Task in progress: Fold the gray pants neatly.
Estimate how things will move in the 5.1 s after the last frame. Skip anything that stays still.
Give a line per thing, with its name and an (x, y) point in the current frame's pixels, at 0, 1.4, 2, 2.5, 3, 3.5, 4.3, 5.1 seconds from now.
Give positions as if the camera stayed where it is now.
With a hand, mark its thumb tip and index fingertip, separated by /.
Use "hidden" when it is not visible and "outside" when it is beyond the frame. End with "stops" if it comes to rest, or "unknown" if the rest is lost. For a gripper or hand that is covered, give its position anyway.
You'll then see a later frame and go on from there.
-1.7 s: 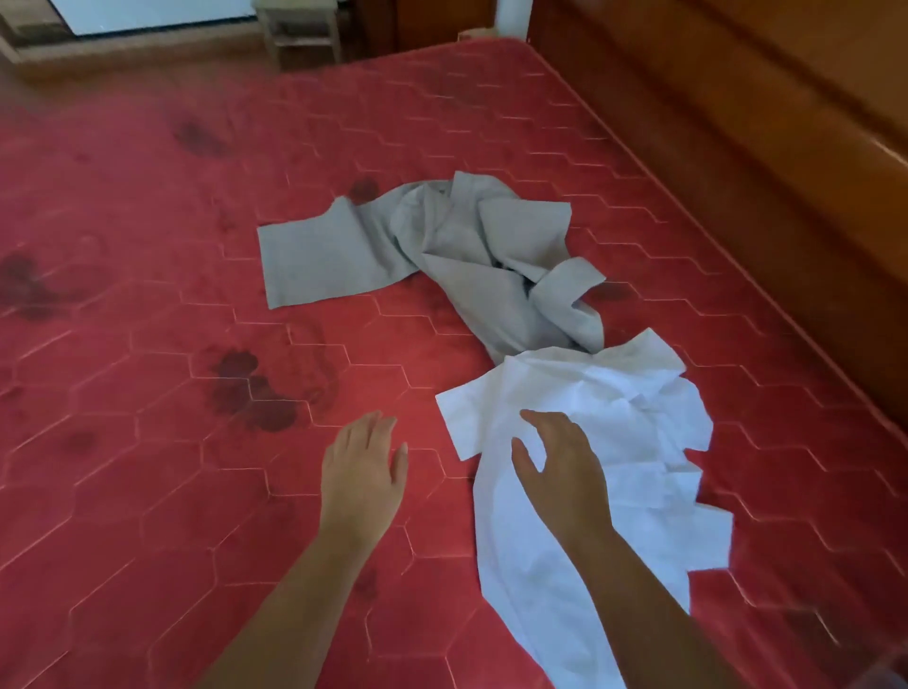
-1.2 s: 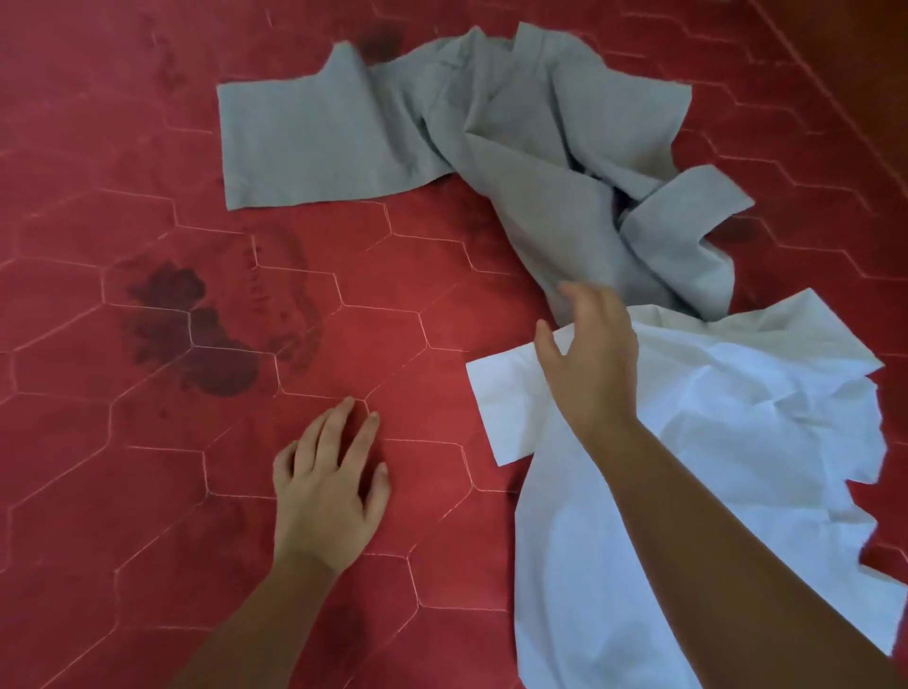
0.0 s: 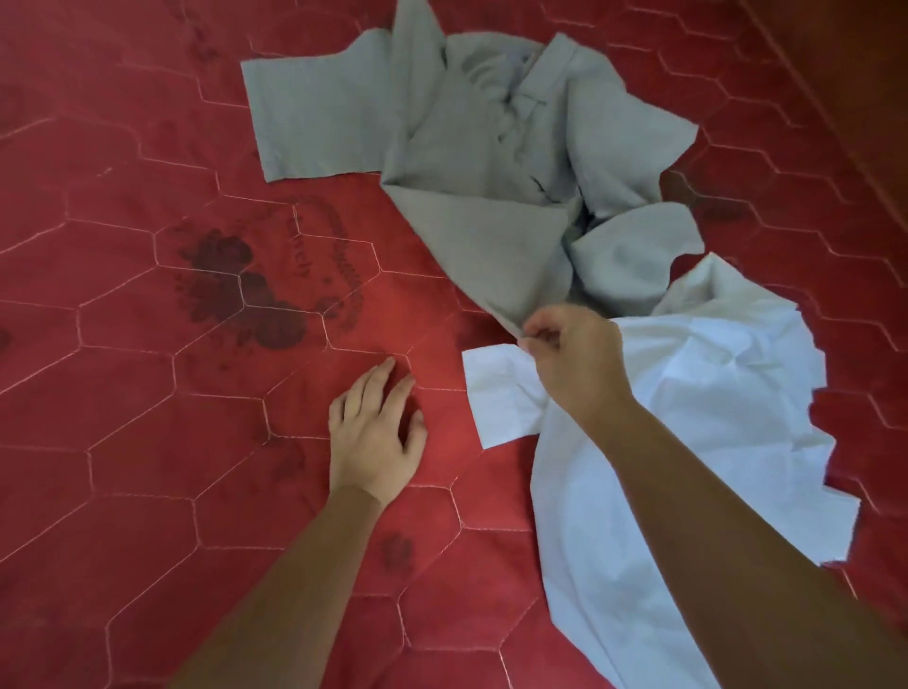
gray pants: (490, 163) outside (58, 644) outside hidden hidden hidden hidden
left hand: (415, 414)/(408, 387) outside outside outside unknown
right hand: (526, 334)/(521, 333) outside/(35, 607) (218, 457)/(265, 398) (191, 470)/(213, 396) unknown

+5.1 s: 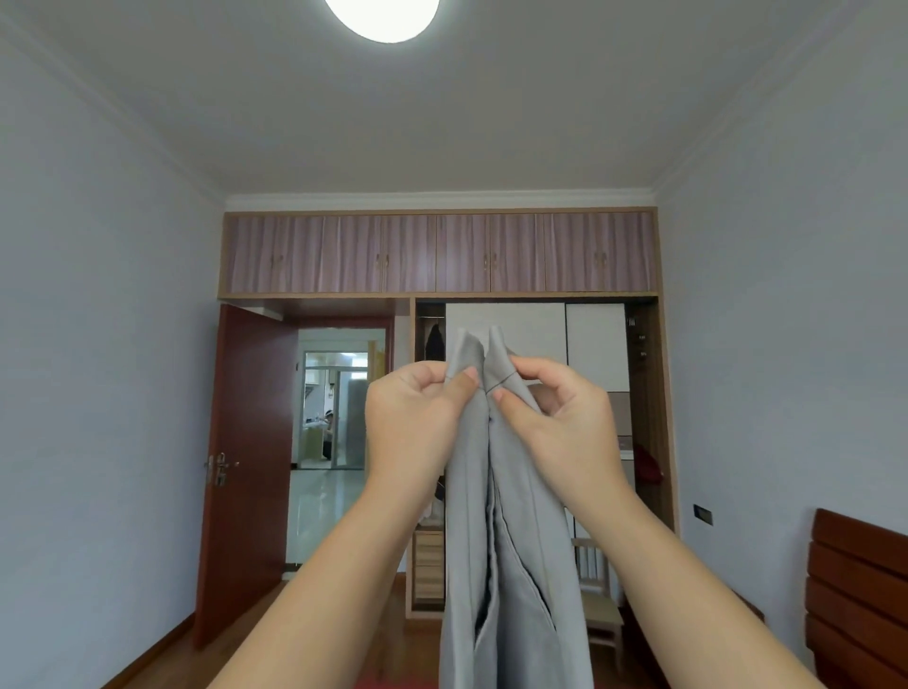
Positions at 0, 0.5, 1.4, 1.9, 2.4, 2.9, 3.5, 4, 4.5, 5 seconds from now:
gray pants: (514, 568) (477, 573) (451, 588) outside hidden outside outside outside outside outside
left hand: (470, 369)/(481, 376) (483, 390)/(492, 390) (380, 384)/(396, 372) (307, 458)/(324, 438) unknown
right hand: (492, 387)/(491, 361) (492, 433)/(470, 365) (537, 444)/(538, 425) (525, 465)/(525, 446) unknown

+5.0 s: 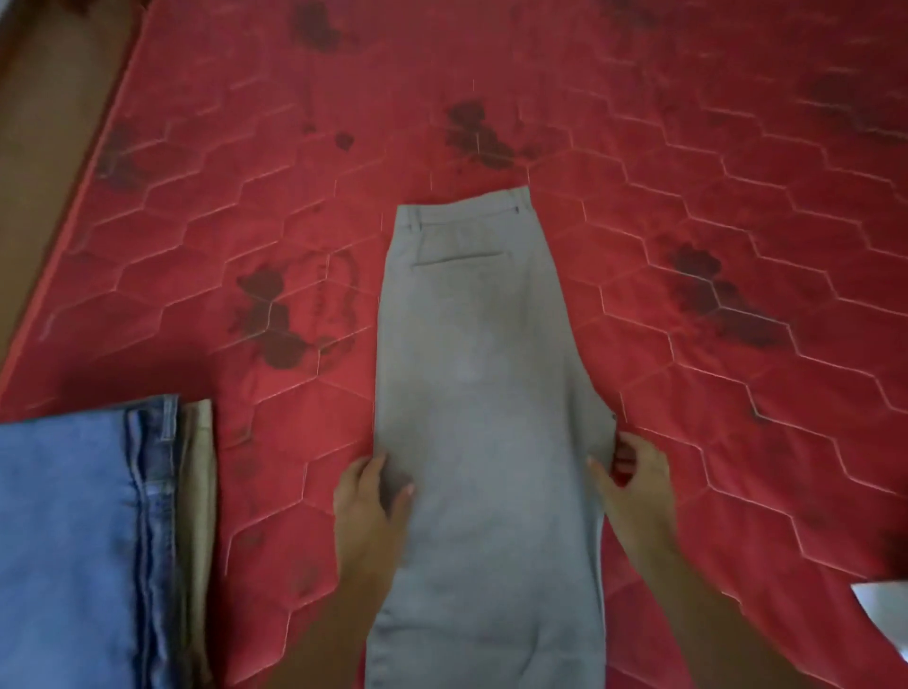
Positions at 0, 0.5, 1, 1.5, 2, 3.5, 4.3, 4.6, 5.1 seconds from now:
gray pants: (490, 455) (493, 483) (486, 507) (484, 560) (482, 611) outside outside outside outside
left hand: (407, 490)/(382, 458) (378, 477)/(374, 486) (387, 523)/(372, 538) (377, 577)/(373, 598) outside outside outside outside outside
right hand: (591, 458)/(613, 432) (611, 457)/(612, 467) (574, 534)/(588, 554) (580, 593)/(579, 615) outside outside outside outside outside

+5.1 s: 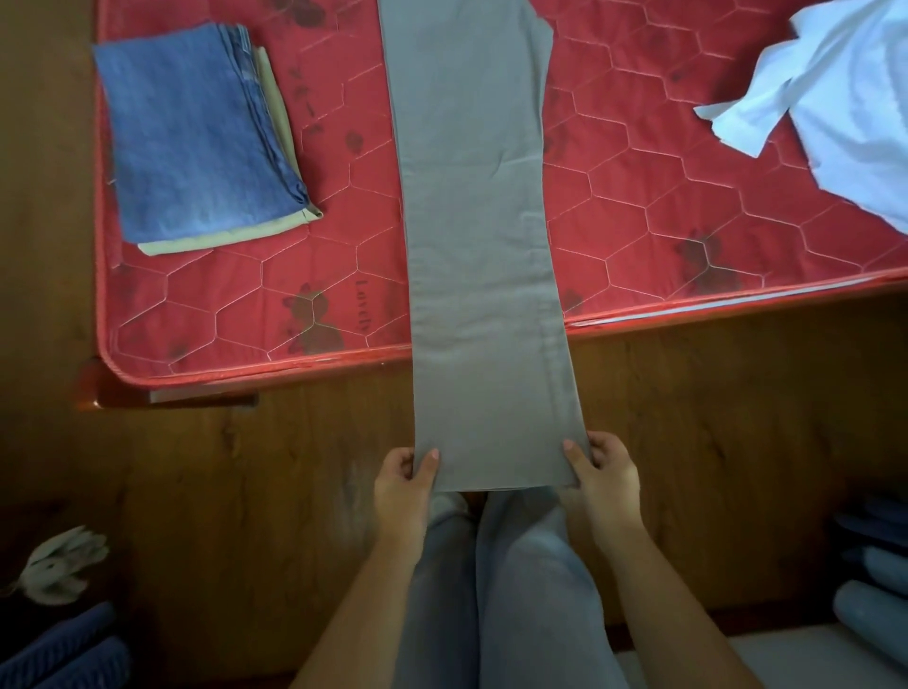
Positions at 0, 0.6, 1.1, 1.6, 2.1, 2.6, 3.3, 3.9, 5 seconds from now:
gray pants: (475, 206) (481, 207) (482, 137) (473, 103) (475, 134) (475, 126) (470, 114) (472, 120) (501, 174)
left hand: (434, 451)/(431, 454) (434, 459)/(427, 446) (425, 233)/(428, 236) (399, 79)/(403, 87) (432, 184)/(421, 167) (424, 165)/(419, 135) (447, 183)/(443, 165) (449, 235)/(442, 218) (458, 330)/(466, 309)
right hand: (566, 440)/(579, 430) (578, 453)/(592, 442) (557, 209)/(555, 211) (519, 49)/(514, 53) (519, 177)/(529, 161) (512, 157)/(510, 127) (505, 163)/(503, 140) (494, 233)/(495, 216) (584, 313)/(585, 295)

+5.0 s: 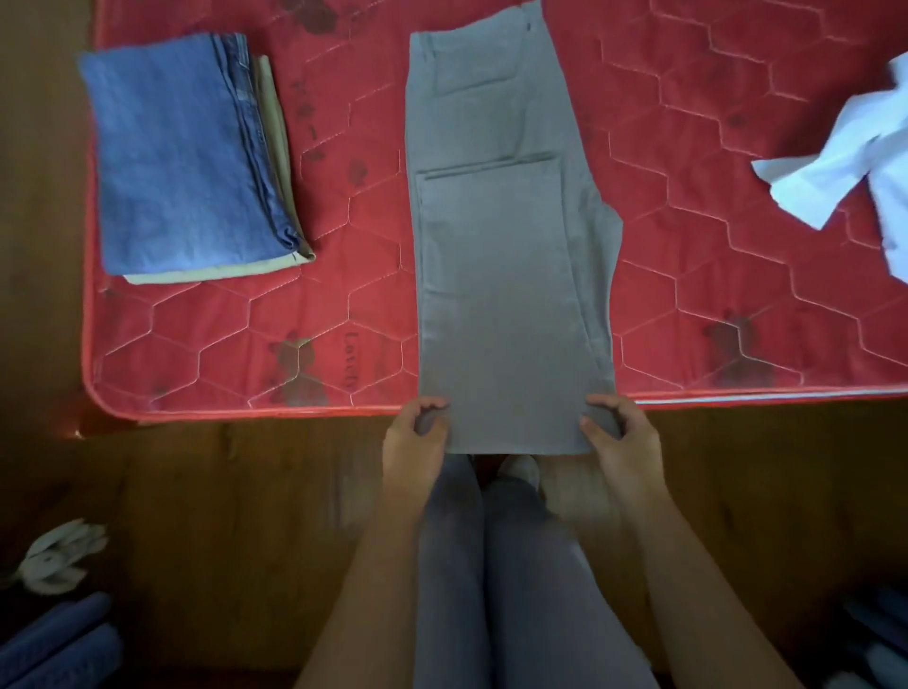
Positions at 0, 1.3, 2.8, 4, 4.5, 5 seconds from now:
gray pants: (508, 241) (499, 179) (508, 186) (498, 181) (462, 170) (237, 99)
left hand: (440, 421)/(449, 404) (414, 133)/(415, 124) (456, 130)/(440, 105) (434, 218)/(415, 188) (393, 173)/(383, 134) (161, 130)/(133, 75)
right hand: (582, 420)/(585, 400) (546, 110)/(553, 98) (544, 119)/(551, 91) (549, 206)/(572, 150) (506, 193)/(524, 134) (291, 126)/(277, 63)

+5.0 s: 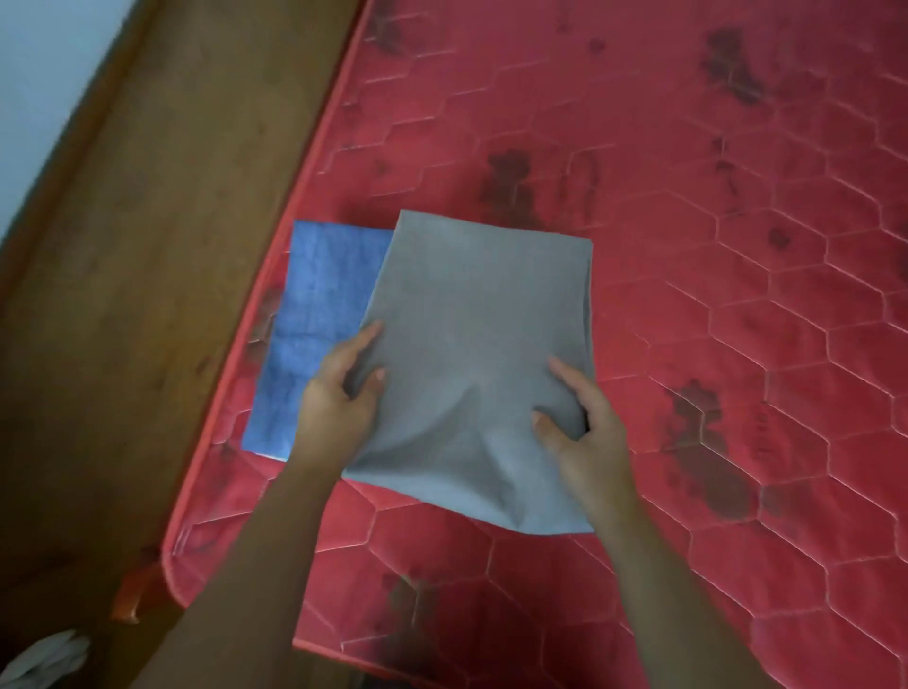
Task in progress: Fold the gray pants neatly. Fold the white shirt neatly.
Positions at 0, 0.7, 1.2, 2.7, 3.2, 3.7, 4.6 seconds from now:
gray pants: (480, 369) (369, 364) (353, 355) stops
left hand: (381, 370)/(380, 321) (286, 377)/(280, 333) (272, 375)/(266, 334) (422, 414)/(417, 395) (807, 547)/(769, 522) outside outside
right hand: (532, 416)/(546, 360) (416, 395)/(422, 348) (408, 381)/(412, 337) (535, 445)/(538, 418) outside outside outside

